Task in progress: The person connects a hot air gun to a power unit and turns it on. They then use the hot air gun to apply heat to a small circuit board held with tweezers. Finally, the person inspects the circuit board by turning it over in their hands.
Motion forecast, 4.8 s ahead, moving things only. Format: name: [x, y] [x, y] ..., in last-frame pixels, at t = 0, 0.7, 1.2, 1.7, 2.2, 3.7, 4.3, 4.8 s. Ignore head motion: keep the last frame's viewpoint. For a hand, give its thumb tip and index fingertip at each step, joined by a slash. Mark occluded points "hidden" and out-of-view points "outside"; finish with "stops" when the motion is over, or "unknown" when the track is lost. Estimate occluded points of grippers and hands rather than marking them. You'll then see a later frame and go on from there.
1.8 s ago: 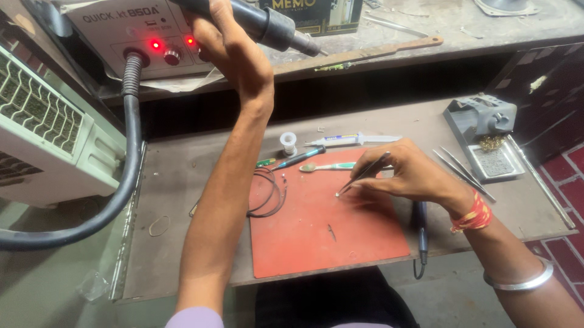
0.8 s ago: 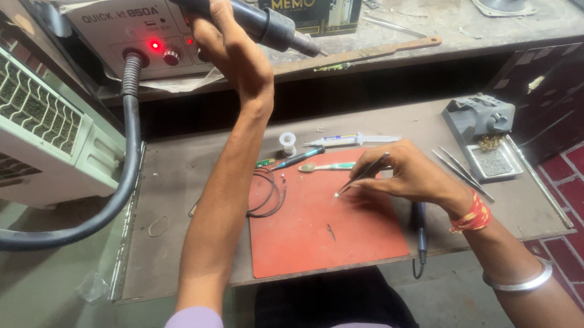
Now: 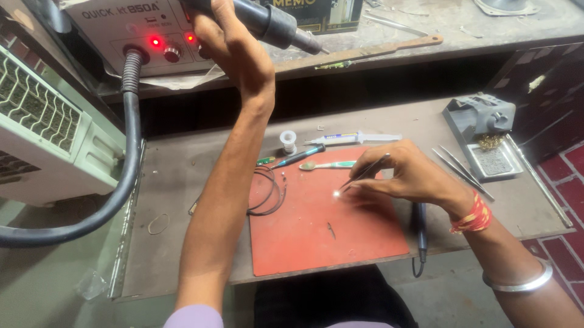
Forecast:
black hot air gun: [246, 15] [246, 15] [249, 15] [254, 11] [264, 1] outside stops
dark metal tweezers: [364, 171] [365, 171] [366, 167] [370, 157] [376, 139] [388, 80] [402, 42] [401, 21]
tiny shiny metal component: [336, 194] [335, 194] [337, 189] [339, 179] [341, 163] [348, 109] [358, 76] [357, 60]
left hand: outside/[234, 7] outside/[234, 11] [219, 2]/[235, 3] outside outside outside outside outside
right hand: [358, 186]/[353, 172] [358, 186]/[353, 174] [359, 182]/[355, 170] [361, 173]/[357, 161] [366, 157]/[360, 144] [376, 99]/[373, 88] [387, 64]/[384, 51] [385, 44]/[384, 29]

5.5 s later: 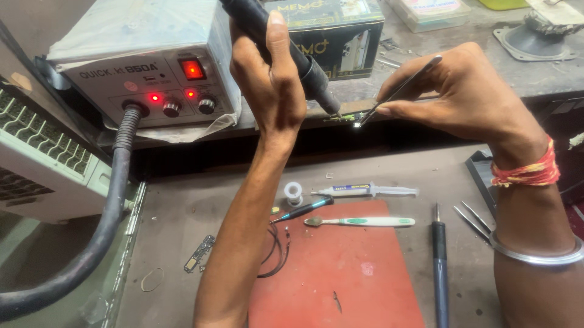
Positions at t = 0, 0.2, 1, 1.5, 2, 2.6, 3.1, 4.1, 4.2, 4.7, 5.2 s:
black hot air gun: [282, 49] [284, 50] [293, 51] [294, 51] [290, 53] [289, 54] [288, 55] [294, 55] [294, 56] [293, 53] [293, 50]
left hand: [275, 20]/[283, 28] [275, 23]/[283, 29] [288, 23]/[293, 30] [290, 27]/[295, 34] [283, 24]/[291, 27] [285, 29]/[290, 35] [285, 27]/[291, 37] [290, 29]/[298, 42] [291, 29]/[298, 42] [290, 27]/[295, 36] [290, 25]/[295, 30]

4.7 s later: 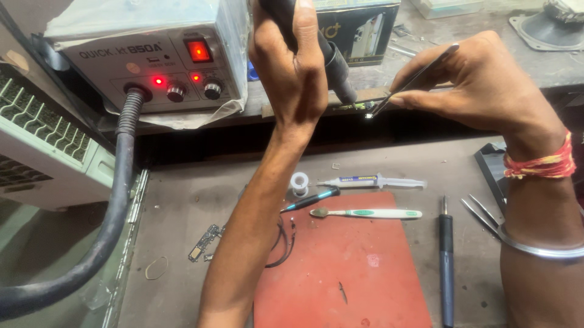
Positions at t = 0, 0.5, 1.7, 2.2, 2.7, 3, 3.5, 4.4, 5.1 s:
black hot air gun: [305, 36] [305, 33] [307, 36] [305, 33] [303, 33] [306, 33] [297, 30] stops
dark metal tweezers: [414, 78] [418, 71] [419, 68] [420, 67] [413, 69] [410, 68] [407, 69] [402, 70] [406, 66]
tiny shiny metal component: [368, 116] [368, 108] [369, 102] [369, 98] [365, 99] stops
left hand: [303, 6]/[307, 18] [303, 5]/[307, 11] [305, 4]/[308, 11] [303, 3]/[306, 4] [304, 4]/[305, 3] [306, 6]/[309, 10] [297, 5]/[299, 2] [296, 5]/[298, 5] [298, 3]/outside
right hand: [397, 100]/[398, 86] [400, 93]/[399, 77] [401, 87]/[400, 69] [401, 86]/[399, 69] [396, 86]/[395, 70] [392, 85]/[393, 69] [390, 86]/[391, 71] [387, 88]/[387, 75] [390, 85]/[388, 69]

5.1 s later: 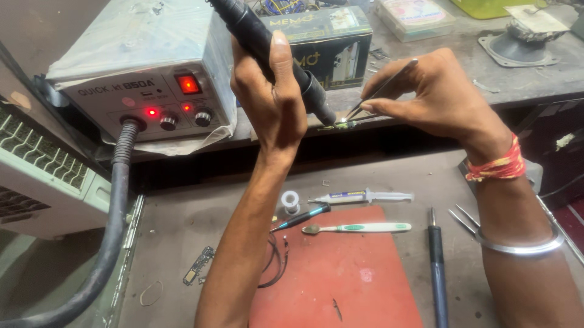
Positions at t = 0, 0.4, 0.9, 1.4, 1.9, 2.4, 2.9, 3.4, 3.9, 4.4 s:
dark metal tweezers: [381, 88] [377, 84] [378, 83] [379, 83] [378, 84] [370, 88] stops
left hand: [278, 41]/[280, 35] [278, 41]/[278, 33] [283, 43]/[284, 39] [285, 43]/[287, 41] [286, 45]/[287, 40] [269, 41]/[269, 31] [266, 41]/[269, 34] [268, 40]/[272, 36] stops
right hand: [368, 106]/[366, 92] [365, 104]/[363, 89] [366, 103]/[365, 87] [366, 102]/[365, 87] [367, 104]/[364, 87] [360, 107]/[358, 92] stops

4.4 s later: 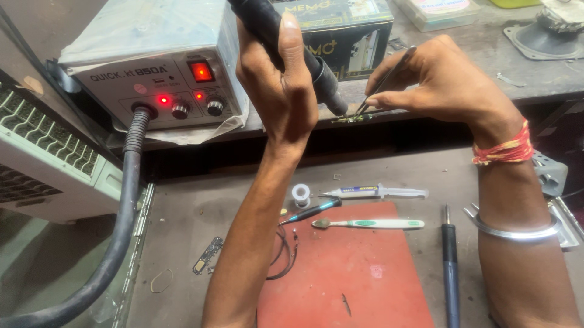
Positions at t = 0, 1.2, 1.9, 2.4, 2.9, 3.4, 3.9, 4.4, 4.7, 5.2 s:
black hot air gun: [291, 46] [295, 47] [298, 49] stops
left hand: [288, 25]/[291, 23] [293, 27]/[295, 23] [297, 31]/[297, 27] [297, 27]/[296, 19] [297, 28]/[296, 18] [299, 29]/[296, 15] [300, 29]/[295, 13] stops

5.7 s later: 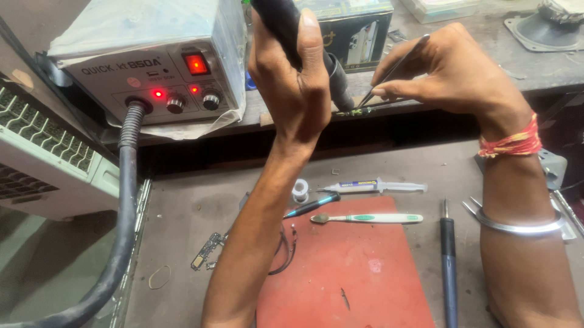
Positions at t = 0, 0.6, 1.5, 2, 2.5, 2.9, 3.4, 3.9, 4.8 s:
left hand: [306, 21]/[305, 16] [305, 20]/[301, 9] [305, 23]/[305, 21] [302, 20]/[303, 17] [300, 21]/[299, 12] [303, 16]/[304, 17] [307, 17]/[309, 16] [299, 11]/[304, 19] [292, 14]/[298, 20]

